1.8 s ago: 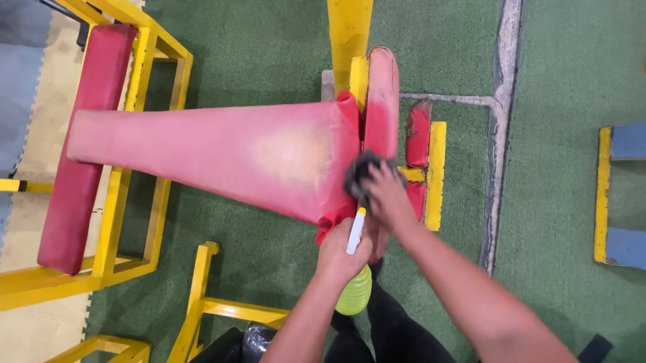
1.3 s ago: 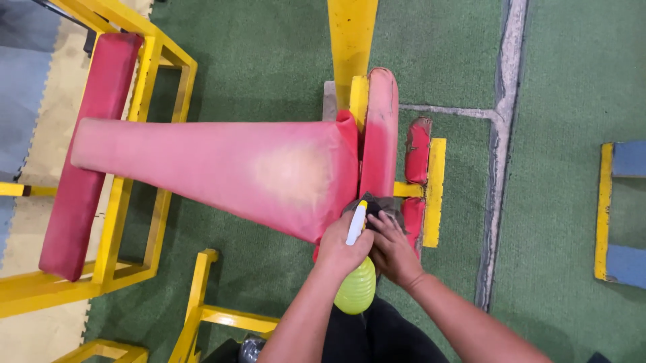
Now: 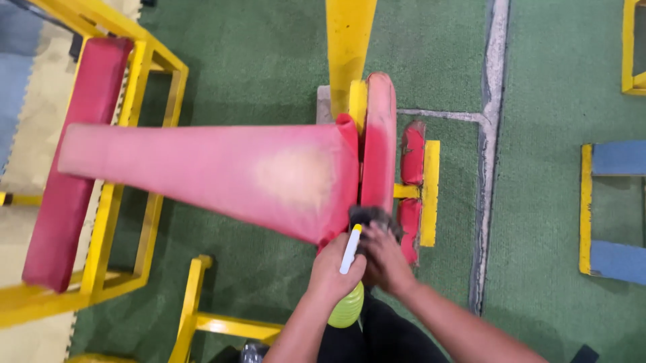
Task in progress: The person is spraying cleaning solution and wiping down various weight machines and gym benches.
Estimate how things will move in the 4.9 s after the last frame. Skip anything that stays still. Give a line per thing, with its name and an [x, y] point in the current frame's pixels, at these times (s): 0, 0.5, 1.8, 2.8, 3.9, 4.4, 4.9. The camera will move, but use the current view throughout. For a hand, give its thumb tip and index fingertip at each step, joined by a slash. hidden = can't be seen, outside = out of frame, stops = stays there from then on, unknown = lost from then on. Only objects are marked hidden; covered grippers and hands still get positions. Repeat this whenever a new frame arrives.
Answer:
green spray bottle with white nozzle: [347, 284] [353, 319] [391, 337] [430, 261] [443, 205] [459, 187] [450, 247]
dark gray cleaning cloth: [373, 223] [370, 195] [383, 241] [388, 150] [389, 123] [386, 74] [380, 178]
left hand: [359, 255]/[355, 241] [366, 290]/[361, 278] [397, 311]/[388, 291] [420, 237]/[411, 229] [428, 186]/[412, 183] [440, 175]/[423, 176] [427, 244]/[413, 250]
right hand: [365, 263]/[362, 243] [381, 209]/[373, 194] [388, 221]/[376, 228] [387, 143]/[391, 128] [387, 139]/[392, 111] [389, 65]/[380, 67] [376, 177]/[374, 172]

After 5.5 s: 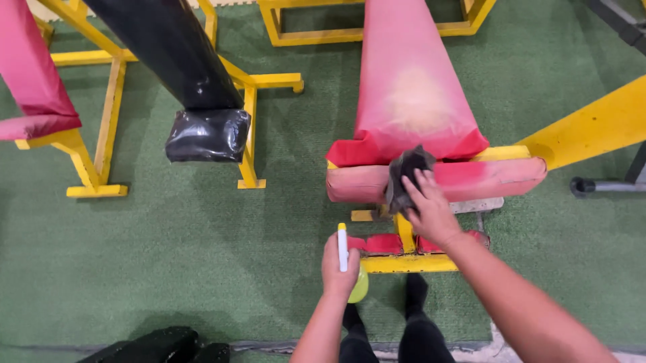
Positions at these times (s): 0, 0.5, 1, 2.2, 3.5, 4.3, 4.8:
green spray bottle with white nozzle: [352, 273] [385, 261] [480, 235] [420, 194] [353, 173] [340, 153] [328, 113]
dark gray cleaning cloth: [409, 175] [344, 179] [529, 158] [463, 117] [416, 94] [360, 105] [361, 64]
left hand: [353, 249]/[343, 235] [382, 240]/[370, 228] [481, 211]/[470, 196] [421, 158]/[413, 158] [366, 141]/[361, 141] [352, 123]/[349, 122] [347, 93]/[342, 95]
right hand: [409, 208]/[407, 176] [368, 202]/[344, 187] [536, 175]/[528, 156] [451, 135]/[451, 112] [406, 110]/[407, 91] [361, 133]/[353, 125] [365, 74]/[357, 77]

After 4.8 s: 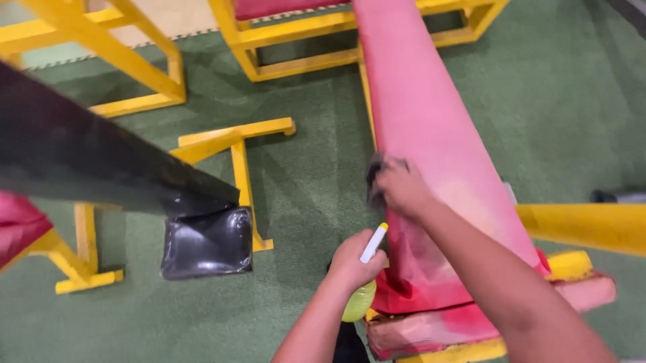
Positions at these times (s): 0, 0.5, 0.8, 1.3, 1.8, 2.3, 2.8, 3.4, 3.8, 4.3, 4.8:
green spray bottle with white nozzle: [361, 282] [375, 266] [358, 266] [357, 283] [359, 243] [364, 194] [399, 222] [390, 185] [411, 170] [416, 108] [417, 99]
dark gray cleaning cloth: [382, 179] [434, 234] [403, 155] [411, 252] [416, 192] [436, 178] [457, 249] [431, 216] [461, 198] [507, 209] [484, 181]
left hand: [380, 254]/[373, 247] [397, 238]/[390, 233] [380, 239]/[374, 231] [377, 258]/[373, 249] [384, 221]/[381, 214] [397, 181]/[395, 175] [439, 221]/[434, 213] [429, 180]/[425, 171] [450, 170]/[449, 164] [447, 119]/[447, 116] [445, 112]/[449, 113]
right hand: [389, 194]/[378, 194] [440, 261]/[433, 236] [392, 175]/[392, 155] [415, 287]/[401, 262] [401, 209]/[401, 187] [430, 197]/[431, 173] [445, 259]/[473, 247] [418, 242]/[425, 213] [432, 193]/[448, 176] [490, 200]/[505, 197] [493, 194]/[483, 196]

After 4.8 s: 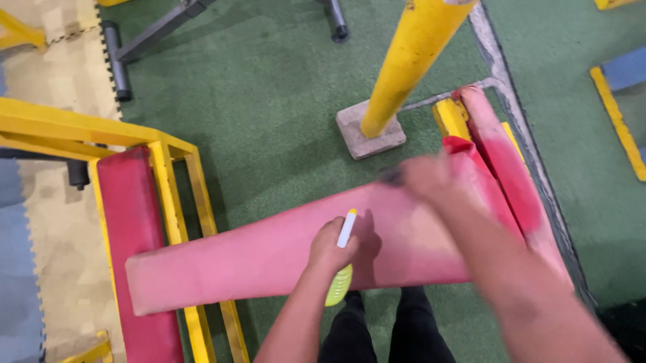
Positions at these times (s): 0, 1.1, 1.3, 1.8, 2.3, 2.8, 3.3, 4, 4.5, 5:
green spray bottle with white nozzle: [340, 266] [390, 294] [383, 296] [335, 305] [297, 289] [240, 299] [255, 299] [302, 320] [304, 332] [313, 324]
dark gray cleaning cloth: [396, 177] [495, 221] [465, 232] [343, 235] [394, 187] [265, 234] [303, 214] [418, 217] [353, 251] [357, 271]
left hand: [352, 238]/[346, 229] [403, 267]/[397, 256] [396, 267]/[389, 255] [340, 275]/[336, 264] [308, 257]/[303, 252] [248, 270]/[250, 260] [259, 271]/[257, 262] [311, 294]/[308, 283] [314, 304]/[310, 293] [330, 301]/[330, 288]
right hand: [411, 172]/[411, 177] [479, 242]/[485, 224] [463, 264]/[463, 242] [348, 263]/[334, 246] [383, 206]/[382, 186] [269, 249]/[260, 236] [298, 223]/[294, 220] [413, 235]/[411, 221] [368, 274]/[357, 258] [341, 291]/[346, 274]

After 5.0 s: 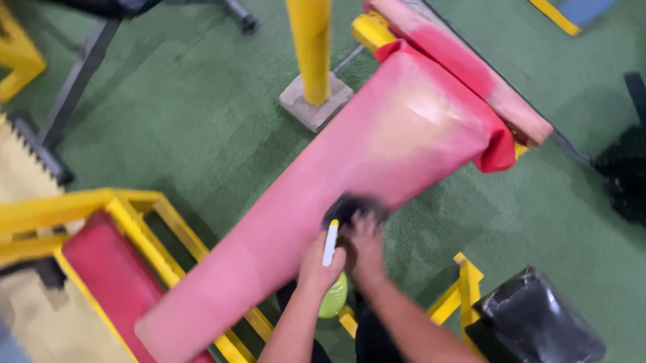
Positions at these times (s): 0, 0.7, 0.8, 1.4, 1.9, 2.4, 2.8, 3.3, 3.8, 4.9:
green spray bottle with white nozzle: [332, 278] [344, 256] [339, 255] [332, 255] [335, 268] [321, 286] [309, 308] [257, 341] [268, 336] [245, 354]
dark gray cleaning cloth: [354, 215] [476, 142] [466, 147] [464, 145] [382, 190] [333, 223] [342, 224] [248, 286] [280, 262] [244, 288]
left hand: [338, 249]/[333, 239] [363, 238]/[364, 227] [359, 237]/[361, 225] [352, 238]/[352, 224] [349, 243]/[350, 231] [320, 260]/[316, 253] [303, 287]/[297, 284] [243, 321]/[237, 313] [252, 321]/[243, 314] [227, 346]/[222, 340]
right hand: [348, 241]/[345, 223] [465, 145]/[501, 137] [450, 158]/[481, 146] [448, 156]/[474, 137] [378, 209]/[375, 191] [335, 248]/[326, 229] [363, 244]/[337, 241] [266, 307]/[246, 305] [305, 269]/[285, 279] [267, 297]/[255, 304]

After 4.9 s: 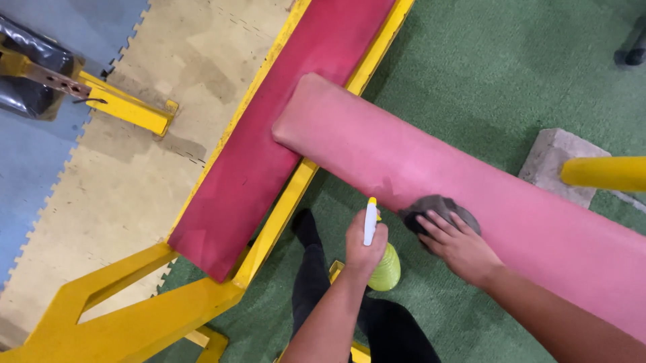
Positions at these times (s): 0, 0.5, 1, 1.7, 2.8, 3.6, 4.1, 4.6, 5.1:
green spray bottle with white nozzle: [380, 252] [324, 237] [401, 268] [397, 221] [427, 208] [487, 201] [543, 221] [535, 224] [434, 197]
dark gray cleaning cloth: [438, 218] [314, 148] [519, 220] [417, 165] [553, 220] [599, 205] [561, 195] [606, 219] [515, 180]
left hand: [379, 227]/[377, 215] [321, 213]/[317, 202] [415, 235]/[411, 225] [416, 192]/[413, 183] [464, 203]/[464, 193] [522, 191]/[516, 179] [582, 214]/[573, 207] [573, 207]/[557, 198] [457, 173]/[445, 163]
right hand: [445, 253]/[420, 234] [311, 177]/[302, 164] [518, 252]/[506, 222] [400, 187]/[398, 163] [525, 233]/[541, 218] [593, 224]/[593, 215] [547, 207]/[548, 191] [602, 232]/[599, 229] [524, 208]/[514, 184]

